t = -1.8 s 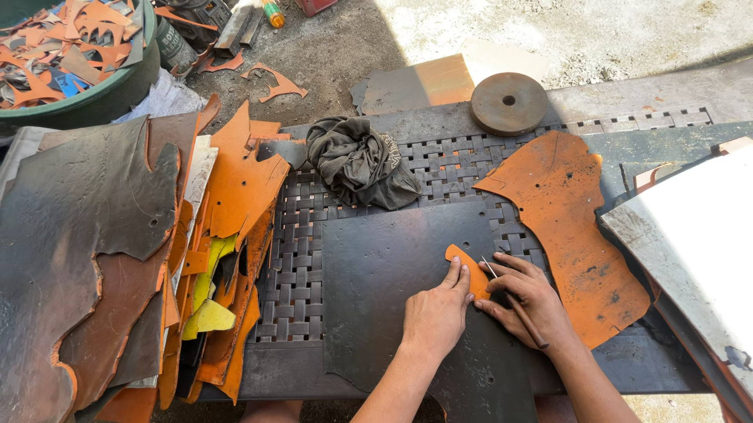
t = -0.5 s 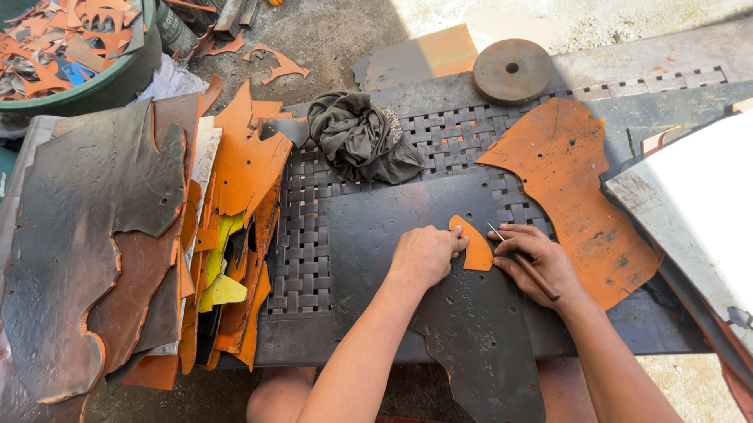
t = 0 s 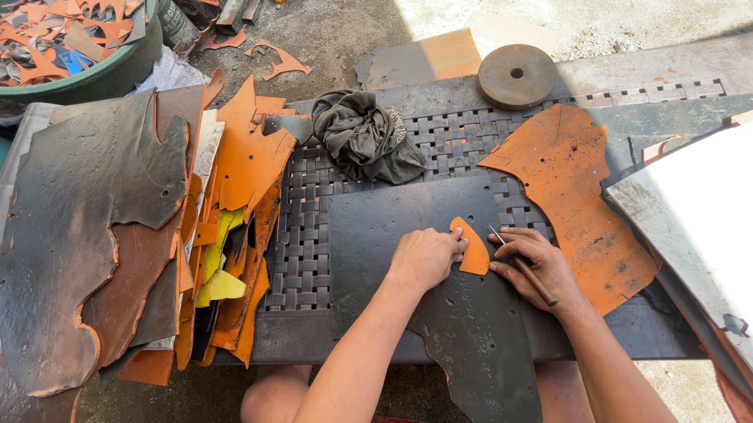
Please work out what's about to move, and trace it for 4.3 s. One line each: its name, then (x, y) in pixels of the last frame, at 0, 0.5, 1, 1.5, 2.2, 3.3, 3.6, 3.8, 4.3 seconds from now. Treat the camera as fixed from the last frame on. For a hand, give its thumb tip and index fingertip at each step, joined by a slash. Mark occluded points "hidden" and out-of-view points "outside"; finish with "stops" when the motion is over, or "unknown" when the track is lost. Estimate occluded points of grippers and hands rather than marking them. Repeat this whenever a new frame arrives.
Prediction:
small orange template piece: (472, 247) (474, 246) (471, 237) (470, 234) (484, 266) (467, 261) (470, 261) (471, 263) (472, 254)
awl with wooden handle: (527, 271) (541, 250) (518, 205) (515, 220) (515, 307) (459, 214) (457, 216) (438, 221) (452, 185)
left hand: (457, 253)/(466, 243) (468, 264)/(456, 242) (468, 282)/(463, 269) (471, 272)/(466, 267) (469, 261)/(470, 250) (503, 274)/(494, 268) (504, 273)/(496, 270) stops
right hand: (494, 269)/(498, 257) (509, 239)/(502, 237) (486, 196)/(481, 214) (481, 211)/(483, 226) (488, 279)/(482, 292) (434, 234)/(454, 247) (438, 237)/(457, 245) (436, 236)/(446, 236) (425, 196)/(449, 213)

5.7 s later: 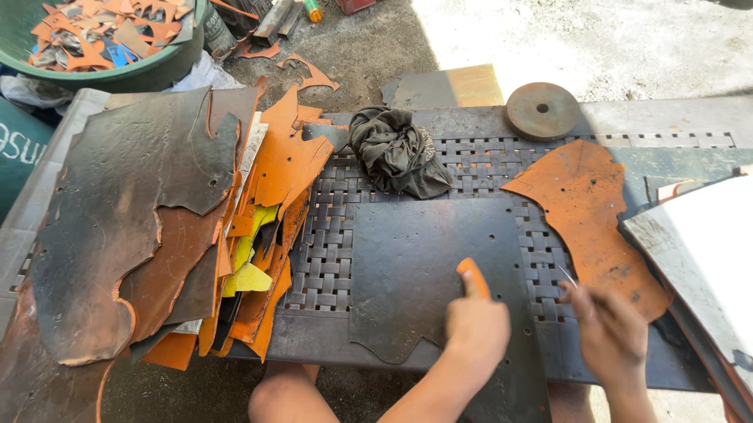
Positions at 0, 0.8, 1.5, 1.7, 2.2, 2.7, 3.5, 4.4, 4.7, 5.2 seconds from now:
small orange template piece: (473, 276) (452, 339) (435, 331) (450, 338) (462, 329) (498, 325) (360, 292) (358, 305) stops
awl with wooden handle: (586, 298) (562, 395) (543, 411) outside outside outside (477, 284) (487, 289) (396, 331) (393, 331)
large dark gray plastic sheet: (444, 289) (444, 289) (444, 289) (441, 285) (440, 281) (474, 270) (463, 277) (459, 312) stops
large stained orange plastic sheet: (586, 220) (586, 220) (586, 220) (586, 220) (586, 220) (601, 235) (585, 250) stops
left hand: (493, 325)/(486, 321) (459, 377)/(444, 337) (445, 378)/(424, 334) (446, 374)/(429, 345) (468, 350)/(442, 329) (505, 350)/(488, 314) (366, 305)/(352, 296) (361, 313)/(339, 288) (368, 323)/(352, 290) (366, 324)/(349, 292)
right hand: (578, 295)/(574, 293) (540, 379)/(539, 374) (498, 415)/(527, 391) outside/(511, 404) outside/(542, 379) outside (453, 295)/(472, 244) (446, 293)/(492, 272) (375, 339)/(396, 331) (371, 335)/(394, 332)

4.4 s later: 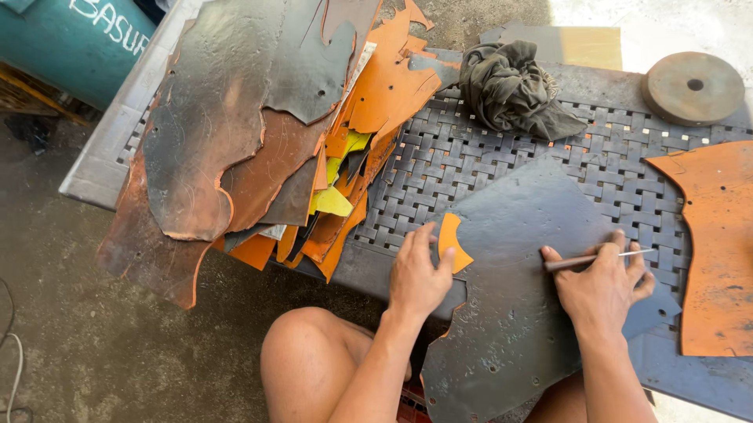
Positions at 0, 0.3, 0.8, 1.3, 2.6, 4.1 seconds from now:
small orange template piece: (452, 243) (451, 243) (448, 243) (448, 243) (444, 233) (437, 219)
awl with wooden handle: (591, 258) (485, 278) (483, 277) (484, 279) (535, 247) (512, 219)
left hand: (454, 252)/(434, 223) (455, 265)/(442, 229) (451, 266)/(438, 231) (452, 267)/(439, 232) (446, 261)/(442, 263) (452, 248)/(450, 251)
right hand: (541, 254)/(600, 243) (459, 281)/(484, 279) (457, 276)/(484, 278) (457, 280)/(479, 277) (509, 216)/(490, 227) (483, 202)/(474, 218)

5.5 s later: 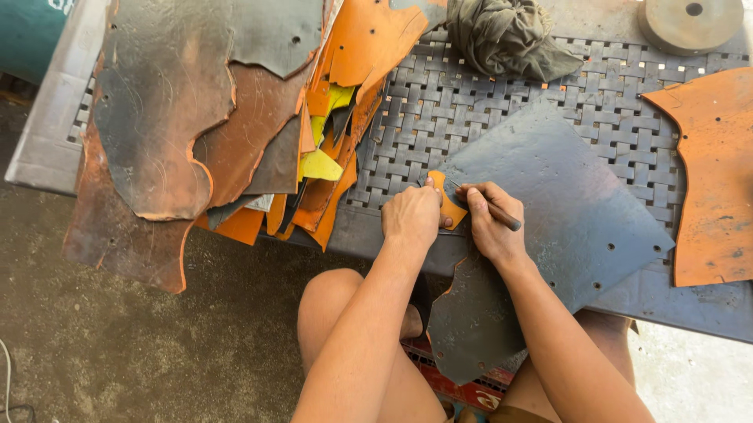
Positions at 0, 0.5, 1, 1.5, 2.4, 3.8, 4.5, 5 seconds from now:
small orange template piece: (447, 202) (447, 201) (450, 210) (452, 208) hidden (438, 217) (435, 194) (437, 198)
awl with wooden handle: (488, 207) (480, 204) (534, 193) (510, 223) (462, 281) (390, 180) (582, 206) (557, 320)
left hand: (444, 207)/(429, 207) (446, 211)/(431, 209) (445, 221)/(427, 201) (447, 221)/(431, 209) (449, 208)/(446, 204) (464, 212)/(455, 204) (466, 243)/(457, 233) (456, 235)/(414, 211)
right hand: (474, 190)/(465, 190) (464, 186)/(458, 186) (506, 192)/(494, 204) (487, 206)/(475, 226) (440, 259)/(444, 251) (382, 204)/(407, 199) (556, 198)/(556, 185) (520, 349)/(542, 289)

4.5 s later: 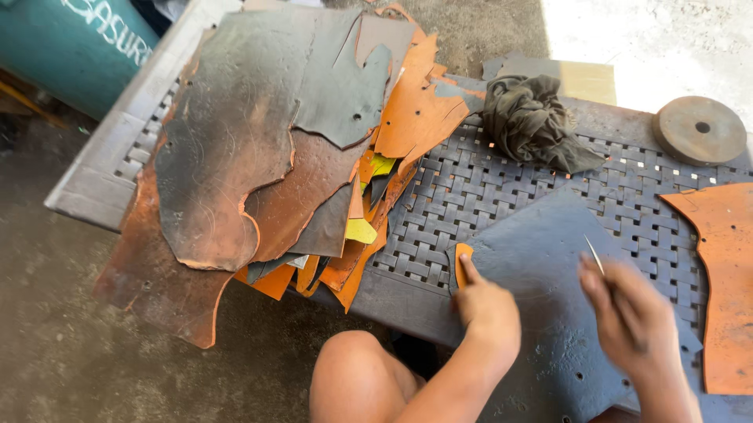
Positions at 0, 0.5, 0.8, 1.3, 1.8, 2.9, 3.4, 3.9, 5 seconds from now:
small orange template piece: (464, 261) (468, 267) (478, 239) (524, 289) (524, 288) (517, 272) stops
awl with wooden handle: (616, 296) (584, 408) (583, 392) (575, 372) (548, 326) (538, 316) (541, 319) stops
large dark gray plastic sheet: (565, 305) (553, 303) (554, 281) (558, 265) stops
left hand: (493, 314)/(482, 302) (485, 306)/(444, 277) (498, 261)/(455, 242) (530, 333)/(514, 295) (510, 310)/(513, 269) (505, 291)/(506, 260) stops
right hand: (591, 285)/(590, 271) outside/(568, 372) (536, 410)/(571, 340) (531, 396)/(568, 366) (515, 323)/(542, 284) (511, 303)/(529, 310) (510, 304)/(532, 311) (511, 307)/(533, 277) (510, 309)/(532, 281)

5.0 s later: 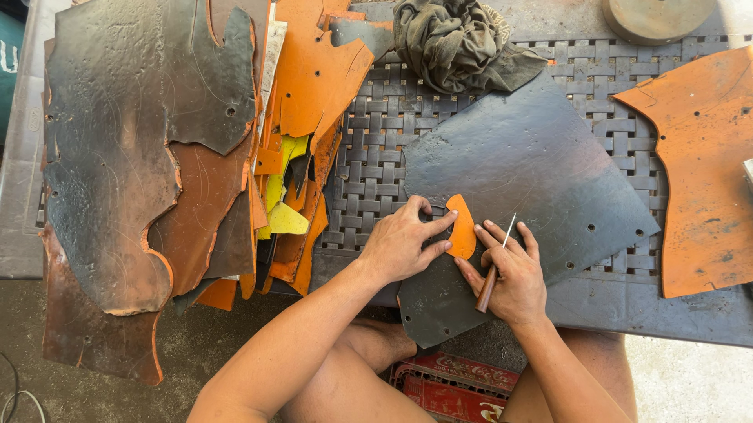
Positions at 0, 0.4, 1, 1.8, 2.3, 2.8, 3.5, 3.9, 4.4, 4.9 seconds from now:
awl with wooden handle: (493, 270) (494, 272) (492, 274) (494, 275) (495, 275) (496, 274) (496, 275) (498, 274) (551, 245) (525, 207)
left hand: (448, 245)/(453, 217) (427, 231)/(452, 218) (429, 231)/(452, 218) (435, 235)/(454, 220) (436, 233)/(455, 219) (436, 233)/(455, 219) (462, 256)/(459, 218) (463, 256)/(459, 217) (454, 241)/(460, 219) (449, 242)/(460, 217)
right hand: (459, 263)/(478, 230) (460, 264)/(477, 231) (454, 269)/(475, 245) (463, 266)/(485, 272) (463, 265)/(486, 273) (463, 266)/(489, 272) (465, 267)/(490, 272) (466, 266)/(491, 273) (521, 217)/(516, 218) (501, 185)/(488, 200)

